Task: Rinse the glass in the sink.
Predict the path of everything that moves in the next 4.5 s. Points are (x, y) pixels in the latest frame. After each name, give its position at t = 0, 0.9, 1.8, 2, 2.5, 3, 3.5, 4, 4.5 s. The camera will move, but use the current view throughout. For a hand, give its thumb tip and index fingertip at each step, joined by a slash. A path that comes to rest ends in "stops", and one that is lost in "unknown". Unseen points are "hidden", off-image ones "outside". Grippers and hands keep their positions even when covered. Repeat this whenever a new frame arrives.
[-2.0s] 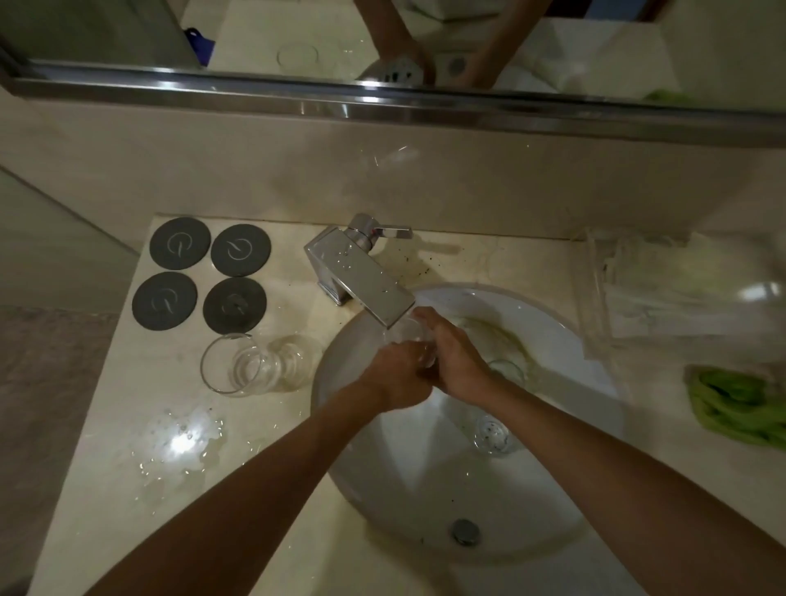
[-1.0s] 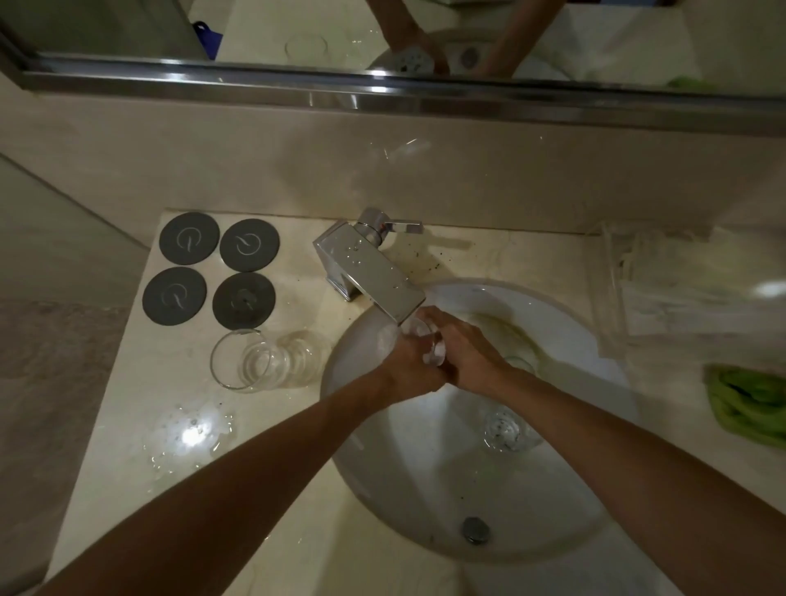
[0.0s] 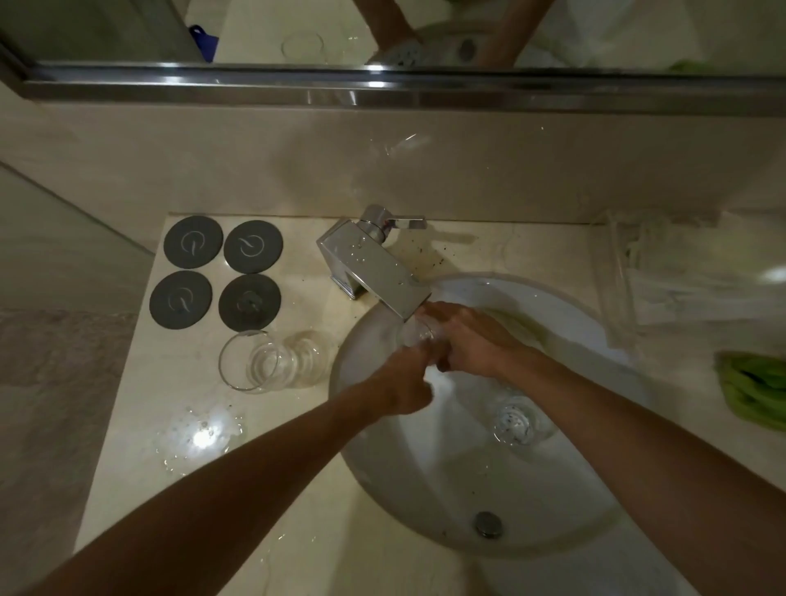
left hand: (428, 380)/(447, 350) (455, 362)/(457, 323) (405, 365)/(436, 348) (399, 362)/(424, 339) (398, 366)/(426, 335) (419, 361)/(422, 327) (429, 373)/(422, 344) (410, 363)/(418, 333) (413, 341)/(417, 351)
right hand: (439, 362)/(415, 308) (432, 361)/(416, 312) (419, 365)/(409, 310) (423, 367)/(410, 306) (427, 365)/(405, 308) (428, 360)/(409, 307) (417, 371)/(407, 325) (419, 365)/(405, 306) (403, 378)/(416, 332)

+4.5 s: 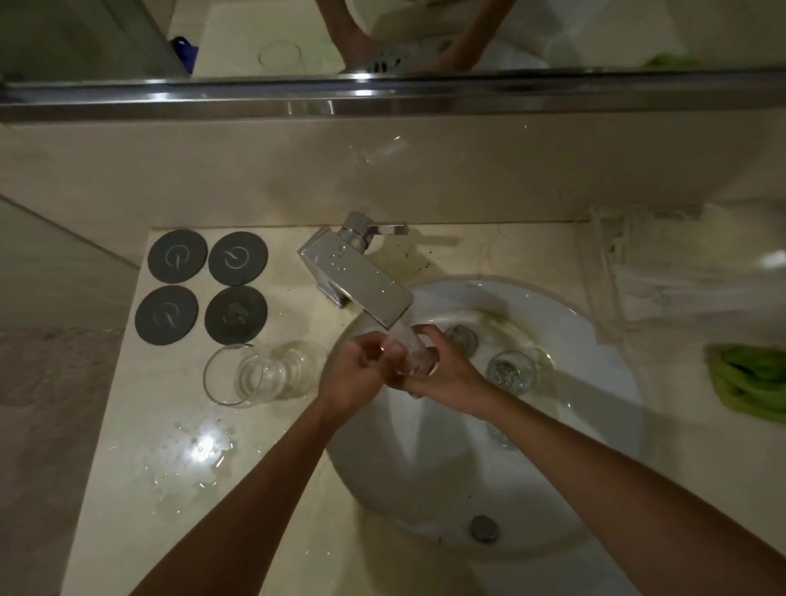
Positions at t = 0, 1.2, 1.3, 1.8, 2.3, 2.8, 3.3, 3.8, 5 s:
clear drinking glass: (413, 356) (406, 339) (402, 340) (400, 344) (411, 338) (407, 344) (407, 342) (403, 338) (412, 330)
left hand: (401, 347)/(404, 357) (393, 341)/(405, 334) (394, 340)/(408, 340) (388, 330)/(405, 332) (395, 345)/(408, 350) (401, 337)/(412, 338) (384, 334)/(400, 331) (378, 332)/(390, 334) (395, 310)/(409, 311)
right hand: (392, 385)/(404, 338) (392, 325)/(399, 316) (401, 317)/(401, 320) (398, 329)/(400, 329) (413, 313)/(404, 342) (413, 320)/(408, 319) (388, 342)/(394, 326) (372, 354)/(392, 314) (392, 356)/(409, 316)

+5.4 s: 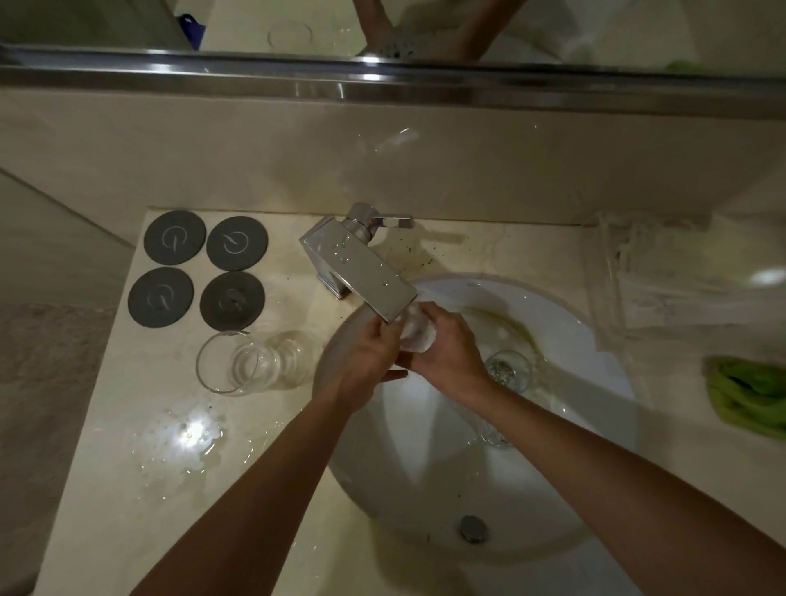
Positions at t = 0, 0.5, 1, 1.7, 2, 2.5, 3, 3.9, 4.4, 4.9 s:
left hand: (403, 308)/(412, 313) (392, 313)/(413, 322) (392, 307)/(397, 315) (402, 317)/(414, 310) (397, 322)/(406, 327) (392, 317)/(407, 329) (393, 314)/(408, 333) (355, 335)/(371, 331) (358, 346)/(370, 339) (362, 358)/(372, 340)
right hand: (383, 356)/(402, 315) (391, 358)/(410, 306) (387, 350)/(405, 307) (432, 309)/(424, 328) (417, 315)/(412, 330) (419, 310)/(412, 327) (394, 330)/(415, 306) (385, 354)/(414, 301) (377, 361)/(409, 310) (375, 350)/(414, 301)

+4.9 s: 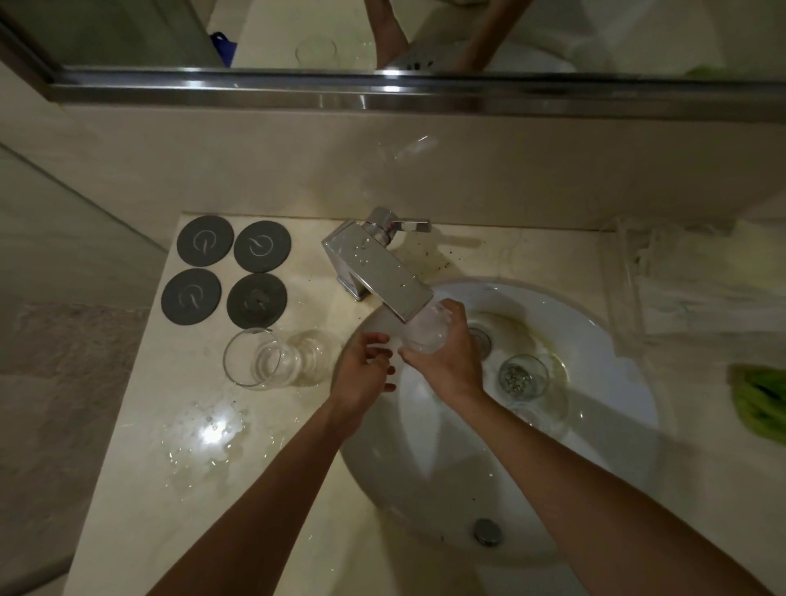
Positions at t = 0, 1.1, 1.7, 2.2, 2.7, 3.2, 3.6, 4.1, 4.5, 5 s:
clear drinking glass: (426, 329) (421, 341) (429, 361) (342, 417) (200, 462) (197, 446) stops
clear drinking glass: (517, 434) (517, 434) (517, 434) (517, 434) (517, 434) (517, 434) (517, 434) (522, 429) (469, 390) (415, 342)
left hand: (379, 358)/(388, 341) (441, 379)/(463, 352) (401, 383)/(406, 341) (310, 423)/(317, 406) (203, 464)/(222, 481) (219, 447)/(201, 423) (400, 435)/(398, 419) (462, 434)/(453, 429) (460, 382)/(446, 384) (391, 346)/(397, 344)
right hand: (392, 350)/(430, 304) (432, 365)/(425, 303) (407, 353)/(422, 352) (316, 409)/(355, 384) (219, 488)/(233, 409) (265, 452)/(265, 407) (432, 435)/(441, 416) (506, 454)/(501, 400) (442, 418)/(454, 362) (389, 369)/(413, 316)

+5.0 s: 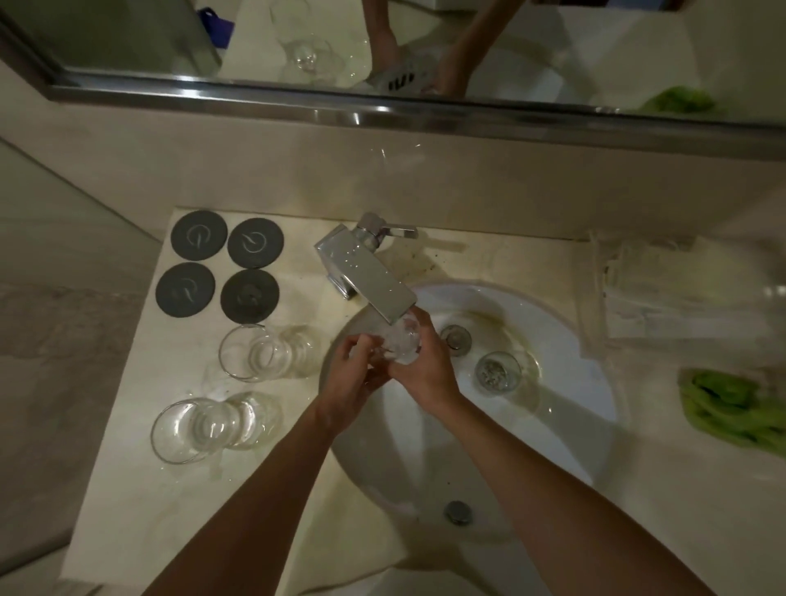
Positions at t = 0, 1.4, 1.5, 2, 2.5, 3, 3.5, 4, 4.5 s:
clear drinking glass: (399, 340) (416, 325) (416, 326) (409, 327) (399, 346) (397, 352) (411, 328) (419, 332) (420, 336)
left hand: (377, 343)/(382, 342) (360, 347)/(373, 344) (360, 347)/(372, 343) (353, 341)/(369, 333) (362, 336)/(377, 336) (365, 342)/(378, 339) (403, 363)/(414, 330) (398, 366)/(422, 333) (399, 368)/(414, 341)
right hand: (374, 365)/(398, 316) (393, 345)/(423, 300) (390, 348)/(421, 301) (381, 348)/(414, 299) (379, 346)/(393, 338) (376, 355)/(410, 335) (401, 351)/(412, 294) (419, 361)/(409, 307) (418, 362)/(408, 308)

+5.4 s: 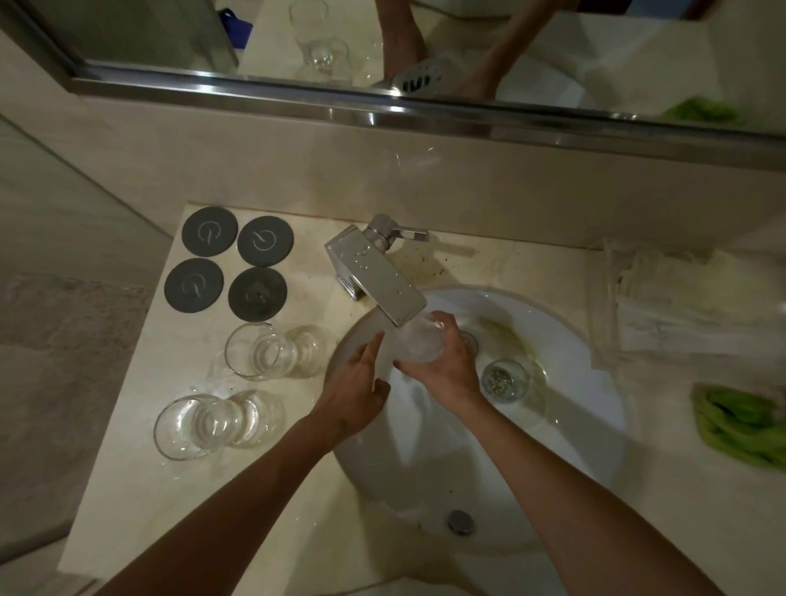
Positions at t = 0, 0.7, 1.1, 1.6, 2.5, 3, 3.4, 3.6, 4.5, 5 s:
clear drinking glass: (420, 339) (400, 349) (405, 339) (400, 346) (397, 342) (404, 342) (404, 333) (408, 339) (409, 351) (408, 341)
left hand: (385, 379)/(377, 325) (421, 362)/(401, 327) (390, 325)/(401, 340) (393, 320)/(405, 337) (402, 329)/(401, 325) (402, 329)/(403, 333) (403, 319)/(413, 321) (403, 351)/(408, 355) (388, 328)/(390, 325) (403, 350)/(408, 339)
right hand: (392, 363)/(426, 315) (408, 334)/(397, 345) (422, 308)/(409, 311) (425, 342)/(421, 329) (398, 351)/(389, 345) (403, 342)/(392, 317) (407, 328)/(395, 336) (416, 327)/(406, 337) (408, 345)/(409, 333) (407, 343)/(404, 324)

